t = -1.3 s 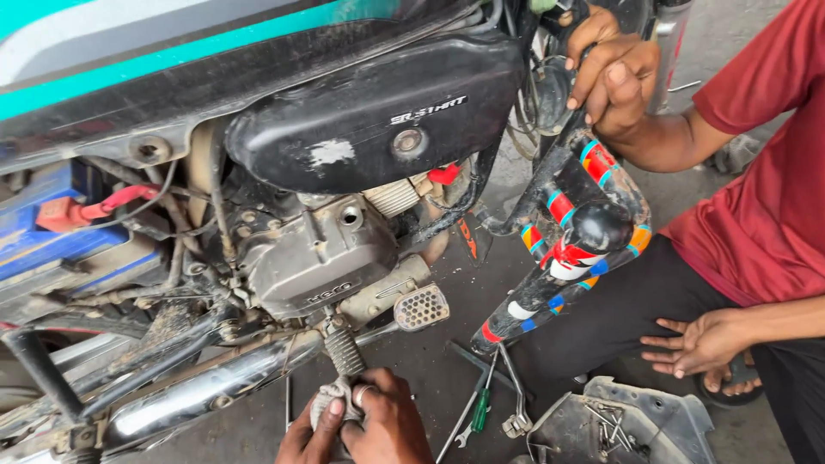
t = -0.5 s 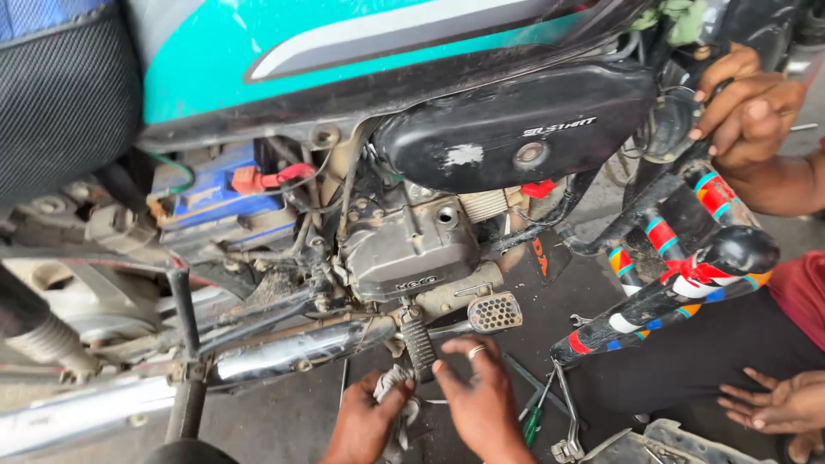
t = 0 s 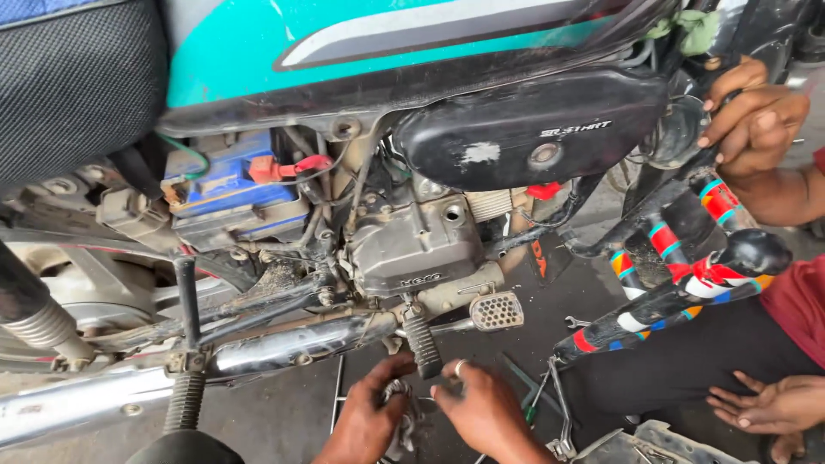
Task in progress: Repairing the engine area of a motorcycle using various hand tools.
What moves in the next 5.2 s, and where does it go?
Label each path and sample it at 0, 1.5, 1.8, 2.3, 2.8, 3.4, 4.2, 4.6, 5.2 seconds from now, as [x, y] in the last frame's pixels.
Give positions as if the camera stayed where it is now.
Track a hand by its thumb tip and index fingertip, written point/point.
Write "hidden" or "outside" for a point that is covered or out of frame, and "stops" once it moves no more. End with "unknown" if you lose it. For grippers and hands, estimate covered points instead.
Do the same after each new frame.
grey cloth rag: [402, 412] [349, 409] [347, 400] [344, 386] [340, 372] [344, 359] [347, 348] [342, 355] [333, 367]
green-handled screwdriver: [531, 411] [531, 411] [531, 411] [517, 409] [461, 372] [395, 249] [388, 236] [387, 244] [398, 230]
left hand: [404, 398]/[411, 360] [370, 395]/[367, 366] [373, 402]/[374, 370] [376, 394]/[378, 369] [357, 356]/[355, 336] [356, 344]/[352, 326] [357, 341]/[352, 326] [351, 333]/[347, 316] [349, 331]/[347, 321]
right hand: [437, 387]/[451, 368] [454, 450]/[469, 435] [493, 414]/[512, 414] [509, 427]/[526, 432] [456, 403]/[473, 384] [383, 250]/[392, 245] [361, 224]/[363, 235] [362, 228]/[363, 241] [419, 179]/[417, 196]

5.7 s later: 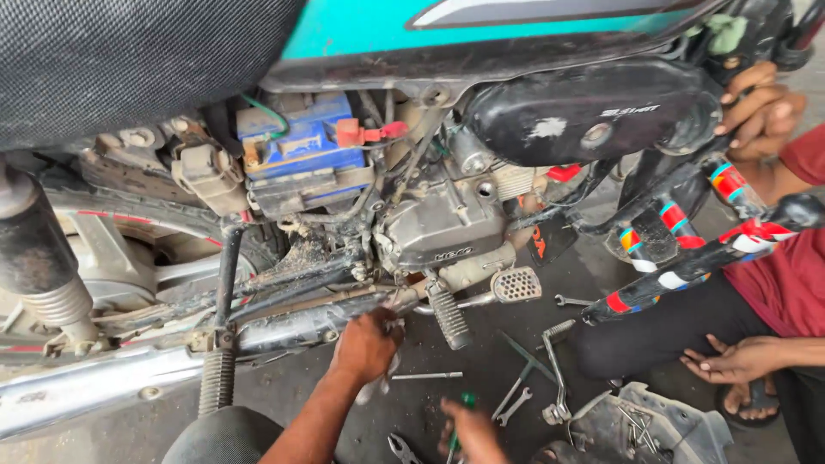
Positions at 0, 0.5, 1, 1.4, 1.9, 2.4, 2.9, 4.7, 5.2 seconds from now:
grey cloth rag: [378, 379] [367, 415] [403, 331] [418, 297] [406, 312] [407, 302] [401, 299] [481, 324] [461, 346]
left hand: [400, 331]/[393, 318] [386, 354]/[388, 333] [381, 290]/[383, 287] [387, 262]/[400, 265] [376, 274]/[393, 269] [376, 270]/[393, 266] [381, 278]/[395, 280] unknown
right hand: [445, 401]/[453, 406] [451, 431]/[464, 422] [530, 222]/[527, 226] [500, 182]/[493, 202] [481, 199]/[482, 216] [479, 204]/[475, 215] [483, 210]/[475, 213] [546, 298]/[550, 290] [648, 190]/[639, 199]

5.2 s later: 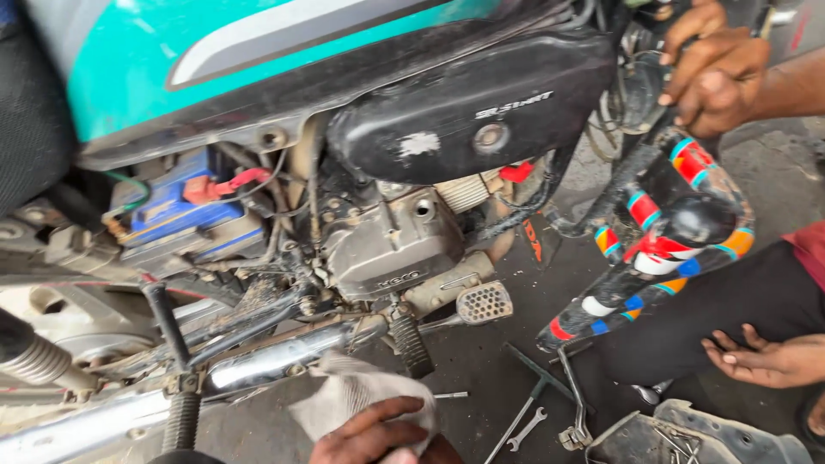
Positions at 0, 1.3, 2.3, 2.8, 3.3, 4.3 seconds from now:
grey cloth rag: [361, 400] [371, 437] outside hidden hidden hidden
T-handle socket wrench with dark green handle: [518, 415] [518, 415] [485, 444] [485, 402] [412, 442] [128, 459]
metal kick-start lever: [576, 393] [576, 393] [576, 393] [576, 393] [487, 370] [480, 415]
left hand: [404, 446]/[403, 424] [366, 415]/[358, 396] outside unknown
right hand: [596, 186]/[592, 196] outside [506, 446]/[502, 435] [486, 425]/[480, 415] [442, 406]/[435, 392] [262, 358]/[295, 337]

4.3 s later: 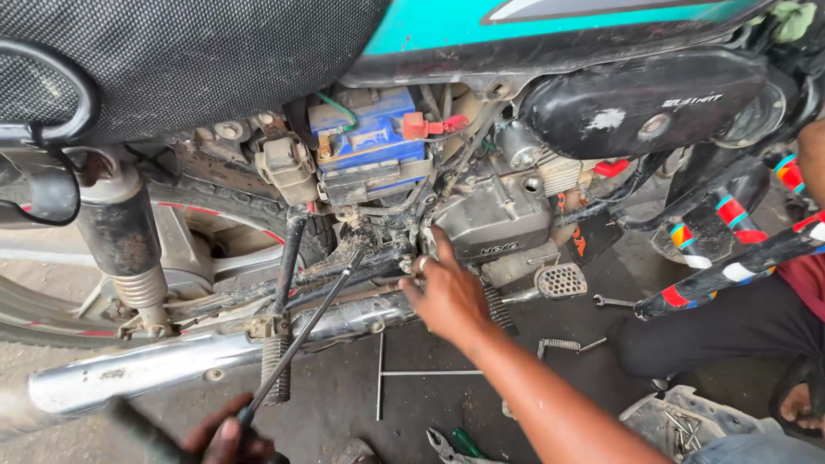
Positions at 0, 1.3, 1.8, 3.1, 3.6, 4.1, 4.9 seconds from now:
T-handle socket wrench with dark green handle: [286, 358] [346, 351] [416, 356] [468, 339] [439, 339] [476, 317] [361, 334]
left hand: [227, 426]/[237, 406] [313, 405]/[311, 381] [424, 428]/[399, 382] [510, 364]/[460, 334] unknown
right hand: [400, 285]/[420, 272] [387, 320]/[376, 320] [413, 300]/[404, 298] [444, 272]/[430, 273] [428, 263]/[418, 265] [440, 254]/[424, 263] [397, 249]/[383, 254]

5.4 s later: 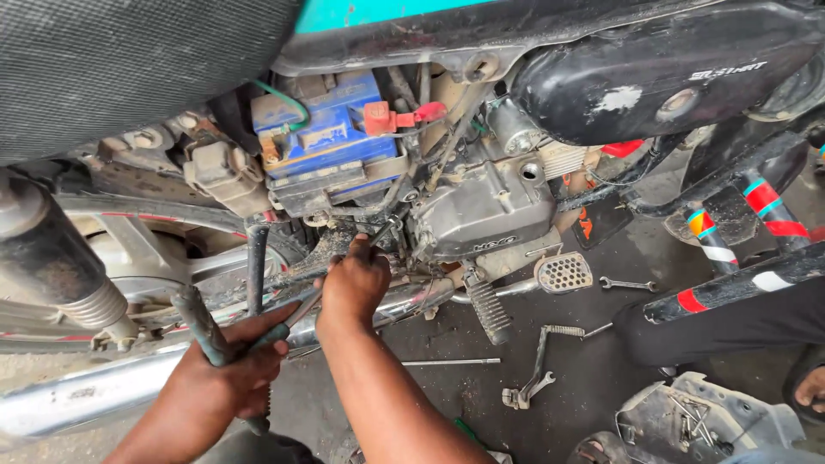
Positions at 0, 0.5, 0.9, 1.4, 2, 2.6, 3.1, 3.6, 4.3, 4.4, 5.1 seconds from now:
T-handle socket wrench with dark green handle: [297, 313] [243, 312] [385, 394] [553, 428] [438, 348] [439, 302] stops
left hand: [283, 355]/[296, 320] [239, 327]/[245, 310] [334, 459]/[344, 411] [422, 418]/[418, 376] [408, 344]/[404, 332] [409, 248]/[421, 258] [422, 249]/[429, 252] [414, 241]/[424, 252] [416, 247]/[425, 248] [413, 249]/[419, 264] [409, 253]/[419, 259]
right hand: [364, 235]/[351, 243] [330, 236]/[326, 255] [417, 325]/[404, 331] [558, 391]/[563, 400] [524, 346]/[524, 354] [557, 168]/[552, 176] [558, 165]/[552, 170] [537, 177]/[525, 182] [536, 177]/[520, 180] [535, 179]/[522, 181] [536, 168]/[518, 171]

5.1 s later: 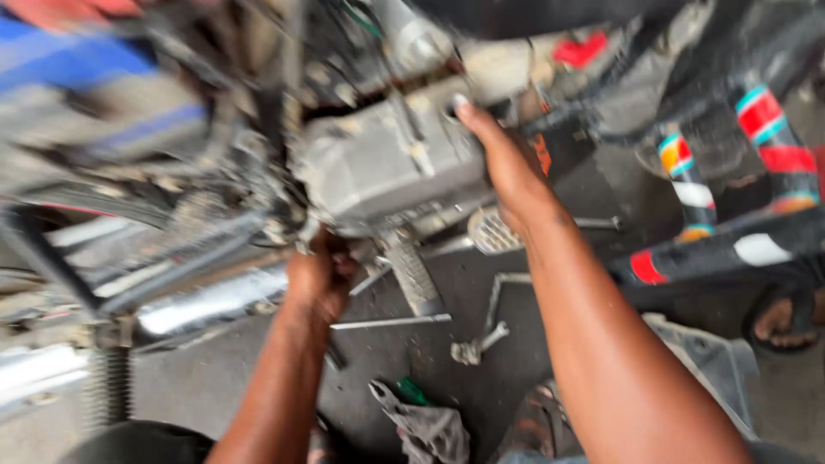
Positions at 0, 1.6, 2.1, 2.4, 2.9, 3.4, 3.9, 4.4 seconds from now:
grey cloth rag: [429, 432] [378, 431] [349, 434] [335, 435] [235, 415] hidden hidden hidden
grey Hero engine clutch cover: [393, 157] [371, 140] stops
left hand: [321, 229]/[335, 237] outside/[307, 450] unknown
right hand: [463, 110]/[448, 113] [372, 446]/[389, 418] unknown

